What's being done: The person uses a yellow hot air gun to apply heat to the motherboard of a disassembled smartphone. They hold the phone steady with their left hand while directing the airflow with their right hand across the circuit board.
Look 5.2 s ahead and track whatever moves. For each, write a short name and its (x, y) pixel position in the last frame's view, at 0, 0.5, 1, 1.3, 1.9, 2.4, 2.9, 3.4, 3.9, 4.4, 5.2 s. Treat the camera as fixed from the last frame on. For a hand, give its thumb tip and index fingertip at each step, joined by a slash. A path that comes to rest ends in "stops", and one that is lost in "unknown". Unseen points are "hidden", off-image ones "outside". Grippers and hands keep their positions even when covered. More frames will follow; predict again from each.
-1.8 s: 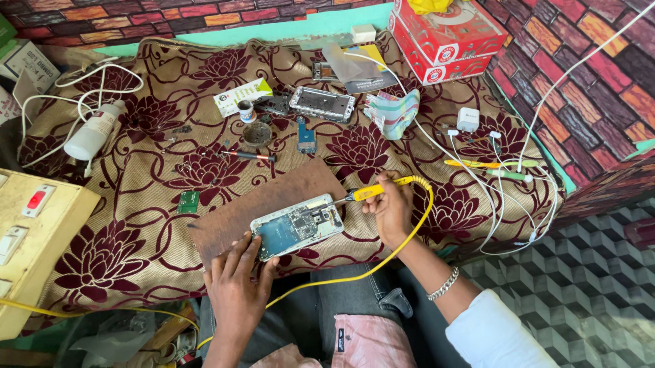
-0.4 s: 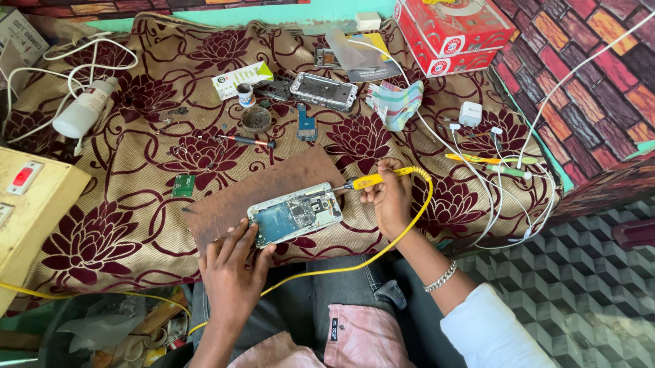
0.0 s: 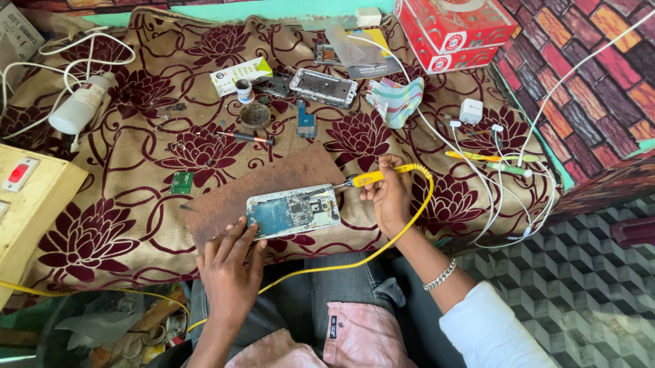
left hand: (262, 244)/(252, 226) (275, 246)/(253, 239) (281, 251)/(248, 233) (280, 248)/(246, 221) (278, 252)/(244, 220) (274, 250)/(251, 230) (272, 254)/(253, 235) (273, 254)/(256, 235) (276, 251)/(255, 238) (281, 250)/(253, 234) (274, 251)/(245, 237)
right hand: (383, 164)/(380, 163) (382, 164)/(377, 164) (383, 163)/(376, 163) (382, 161)/(375, 163) (389, 161)/(373, 169) (382, 162)/(370, 169) (387, 161)/(371, 172) (379, 161)/(374, 172) (392, 160)/(379, 167) (388, 159)/(375, 169) (378, 162)/(366, 174)

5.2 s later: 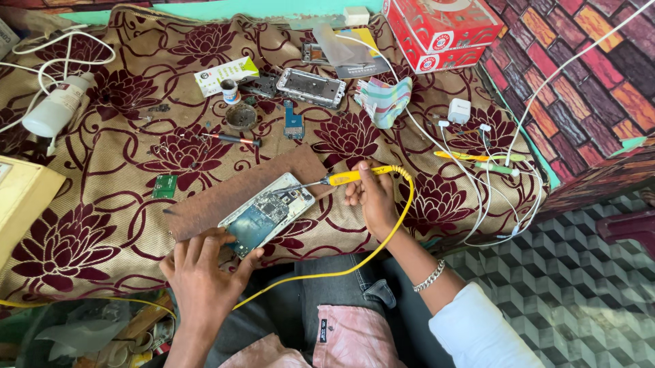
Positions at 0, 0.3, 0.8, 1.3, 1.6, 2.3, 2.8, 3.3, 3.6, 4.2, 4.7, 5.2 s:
left hand: (260, 254)/(229, 241) (260, 258)/(227, 234) (254, 253)/(229, 234) (265, 261)/(235, 224) (262, 264)/(232, 218) (232, 248)/(220, 224) (214, 239)/(203, 220) (222, 241)/(212, 224) (240, 247)/(223, 223) (263, 257)/(237, 224) (235, 255)/(238, 233) (219, 261)/(237, 231)
right hand: (365, 162)/(354, 175) (365, 162)/(353, 176) (363, 168)/(353, 176) (363, 166)/(351, 177) (362, 167)/(351, 177) (361, 168)/(351, 179) (360, 168)/(350, 177) (362, 167)/(350, 176) (382, 165)/(361, 170) (379, 168)/(357, 173) (374, 167)/(357, 171) (374, 164)/(358, 169)

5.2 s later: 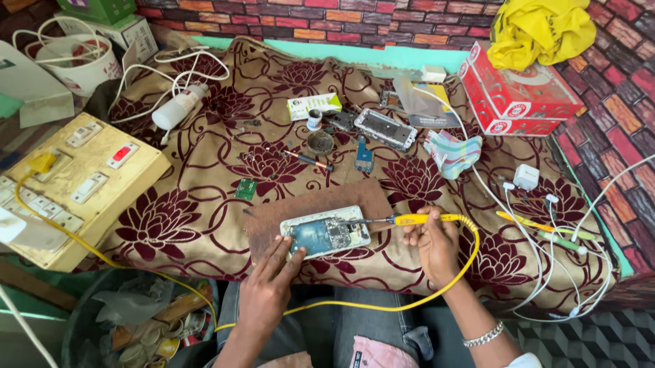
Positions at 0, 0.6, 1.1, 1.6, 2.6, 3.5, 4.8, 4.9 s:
yellow corded soldering iron: (408, 220) (406, 215) (404, 220) (405, 221) (370, 223) (407, 221) stops
right hand: (437, 210)/(420, 212) (431, 209)/(418, 211) (426, 212)/(416, 216) (426, 212)/(417, 215) (383, 239)/(375, 225) (441, 213)/(414, 216) (434, 211)/(412, 213) (434, 211)/(412, 213)

